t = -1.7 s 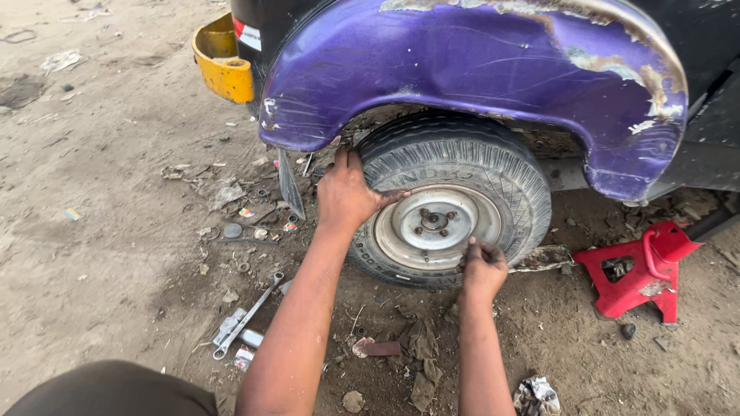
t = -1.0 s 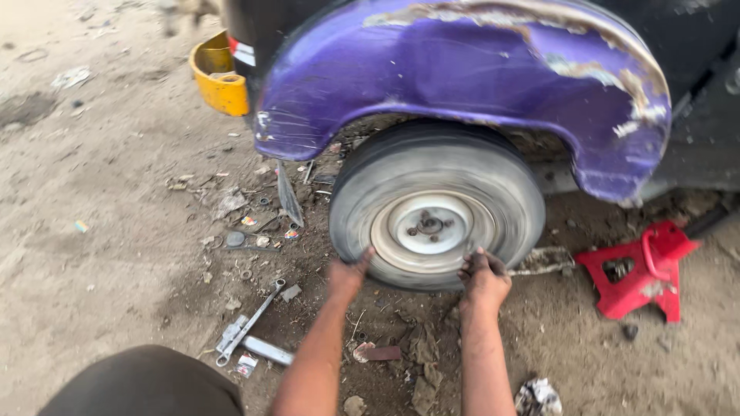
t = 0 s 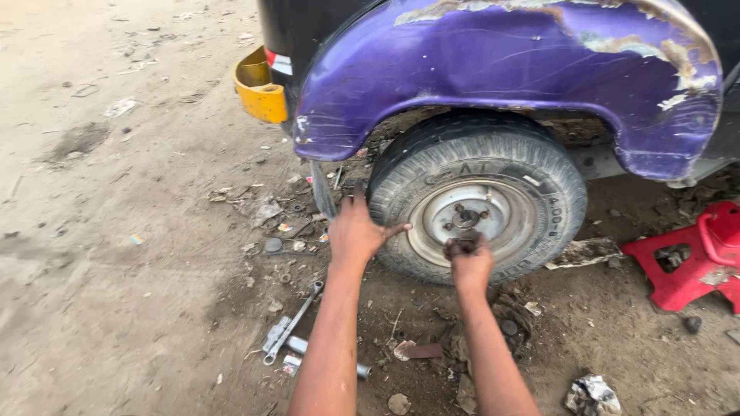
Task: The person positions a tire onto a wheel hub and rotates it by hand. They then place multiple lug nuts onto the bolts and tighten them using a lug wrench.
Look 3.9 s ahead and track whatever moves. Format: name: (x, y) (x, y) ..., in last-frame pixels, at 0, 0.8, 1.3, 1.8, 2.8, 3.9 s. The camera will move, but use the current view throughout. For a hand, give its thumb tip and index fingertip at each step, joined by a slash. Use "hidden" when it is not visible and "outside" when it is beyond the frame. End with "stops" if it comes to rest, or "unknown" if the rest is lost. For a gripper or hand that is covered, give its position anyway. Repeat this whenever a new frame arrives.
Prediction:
tire on silver steel rim: (473, 205) (467, 192) (461, 196) (466, 198) (463, 193) (460, 192)
left hand: (412, 228)/(354, 189) (418, 203)/(355, 182) (442, 255)/(422, 269) (408, 262)/(359, 242) (414, 198)/(361, 178) (412, 197)/(359, 178)
right hand: (450, 242)/(459, 237) (473, 242)/(481, 243) (482, 246)/(483, 244) (483, 220)/(491, 219) (476, 212)/(482, 216) (489, 217)/(474, 217)

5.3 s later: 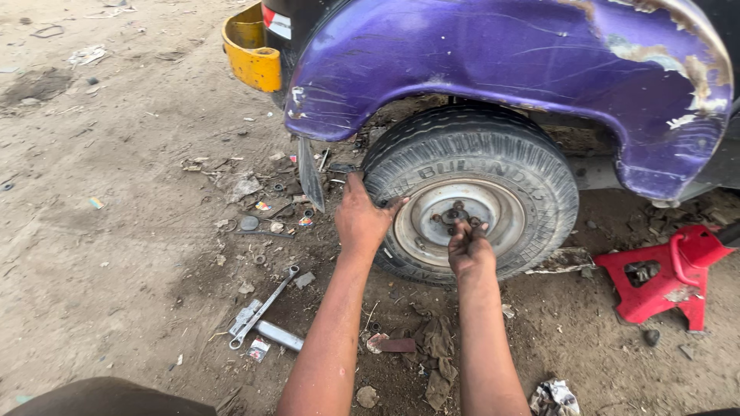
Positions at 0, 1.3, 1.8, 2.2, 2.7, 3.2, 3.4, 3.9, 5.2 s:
right hand: (482, 227)/(466, 223) (488, 224)/(470, 227) (490, 230)/(471, 229) (476, 218)/(475, 225) (477, 217)/(466, 225) (483, 216)/(479, 227) (471, 224)/(481, 233) (475, 225)/(469, 233) (483, 218)/(473, 221)

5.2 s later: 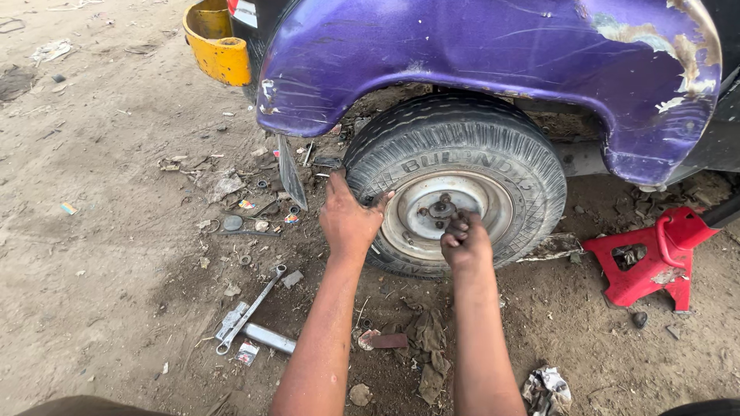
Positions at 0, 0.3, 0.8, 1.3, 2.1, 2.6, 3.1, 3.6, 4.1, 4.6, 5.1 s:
left hand: (392, 196)/(339, 173) (390, 193)/(338, 172) (450, 285)/(456, 270) (399, 189)/(347, 137) (399, 193)/(350, 143) (398, 190)/(349, 140) (398, 191)/(348, 141) (394, 190)/(344, 142) (387, 196)/(343, 153) (365, 226)/(336, 202) (363, 230)/(336, 204)
right hand: (470, 210)/(460, 213) (468, 212)/(460, 214) (453, 270)/(438, 258) (450, 261)/(446, 264) (455, 257)/(455, 260) (460, 257)/(458, 260) (449, 256)/(448, 251) (448, 259)/(445, 254) (442, 237)/(452, 233) (451, 218)/(457, 228) (443, 222)/(454, 226)

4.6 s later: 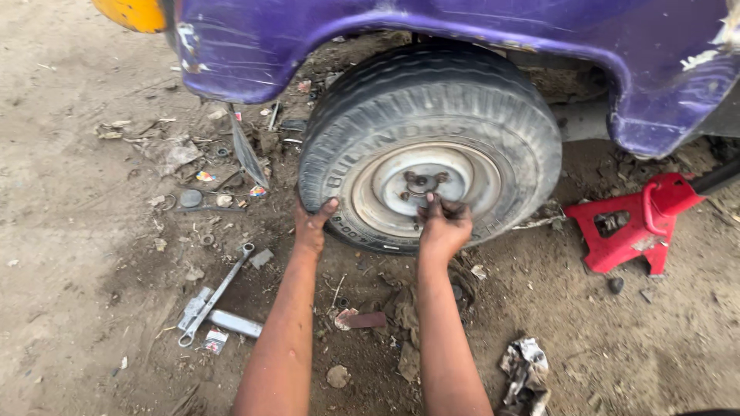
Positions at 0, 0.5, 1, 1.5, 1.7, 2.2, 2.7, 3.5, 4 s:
tire on silver steel rim: (429, 157) (423, 159) (423, 152) (421, 150) (418, 149) (416, 152) (416, 149) (419, 152) (417, 156)
left hand: (338, 204)/(305, 176) (336, 208)/(306, 177) (337, 203)/(304, 176) (337, 204)/(301, 176) (334, 203)/(300, 180) (333, 203)/(299, 175) (342, 168)/(294, 125) stops
right hand: (433, 193)/(440, 203) (424, 197)/(436, 201) (423, 197)/(436, 199) (428, 192)/(438, 198) (432, 187)/(436, 196) (425, 190)/(428, 200) (429, 185)/(429, 194) (438, 189)/(427, 194) (438, 190)/(421, 198)

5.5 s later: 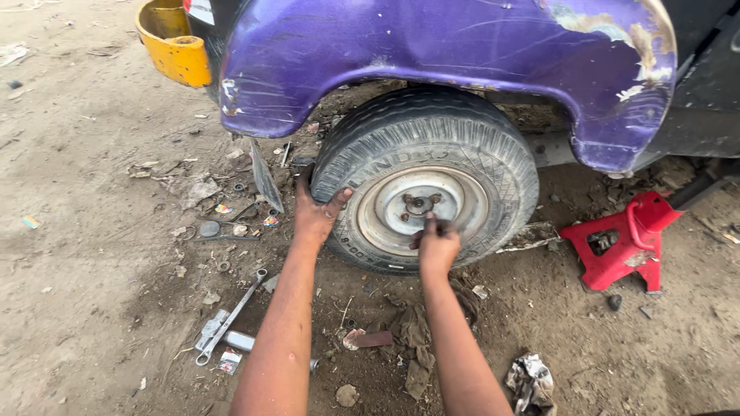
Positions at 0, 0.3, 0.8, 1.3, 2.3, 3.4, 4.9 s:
silver double-ended ring wrench: (232, 317) (232, 317) (232, 317) (232, 317) (230, 312) (337, 310) (458, 258)
left hand: (353, 196)/(311, 164) (349, 193)/(310, 163) (349, 193)/(307, 163) (351, 191)/(309, 161) (227, 318)/(220, 312) (332, 335)/(339, 330) (384, 211)/(369, 181)
right hand: (429, 214)/(422, 219) (437, 212)/(424, 218) (437, 213)/(419, 221) (435, 213)/(421, 217) (435, 212)/(424, 216) (335, 298)/(329, 301) (456, 247)/(452, 259)

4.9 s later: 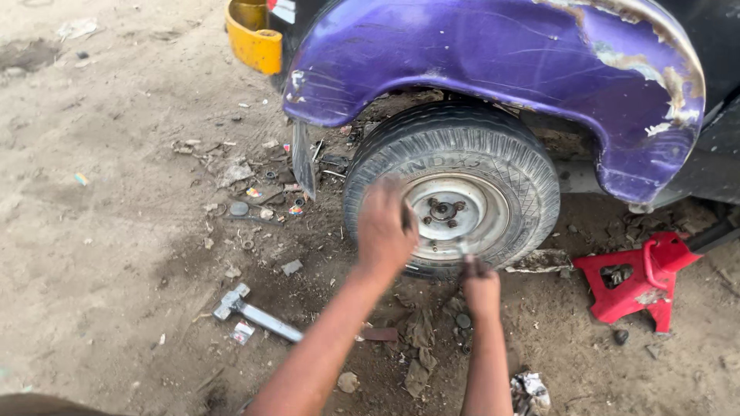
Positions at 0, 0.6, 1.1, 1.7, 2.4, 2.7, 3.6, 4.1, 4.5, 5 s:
tire on silver steel rim: (449, 196) (444, 199) (451, 193) (436, 208) (444, 192) (444, 211) (442, 197) stops
silver double-ended ring wrench: (472, 265) (514, 248) (517, 231) (462, 236) (455, 236) (462, 239) (503, 212) (522, 195) (519, 198) (520, 215)
left hand: (411, 208)/(402, 178) (372, 187)/(348, 157) (376, 172)/(357, 145) (374, 292)/(374, 296) (428, 122)/(400, 100) (346, 240)/(351, 236) (422, 161)/(395, 112) (408, 165)/(381, 121) stops
right hand: (471, 255)/(466, 266) (473, 240)/(488, 246) (481, 232)/(501, 233) (456, 233)/(468, 240) (448, 225)/(458, 245) (440, 239)/(459, 250) (517, 231)/(501, 222) (567, 200)/(571, 193) (559, 209)/(573, 200) (559, 232)/(577, 232)

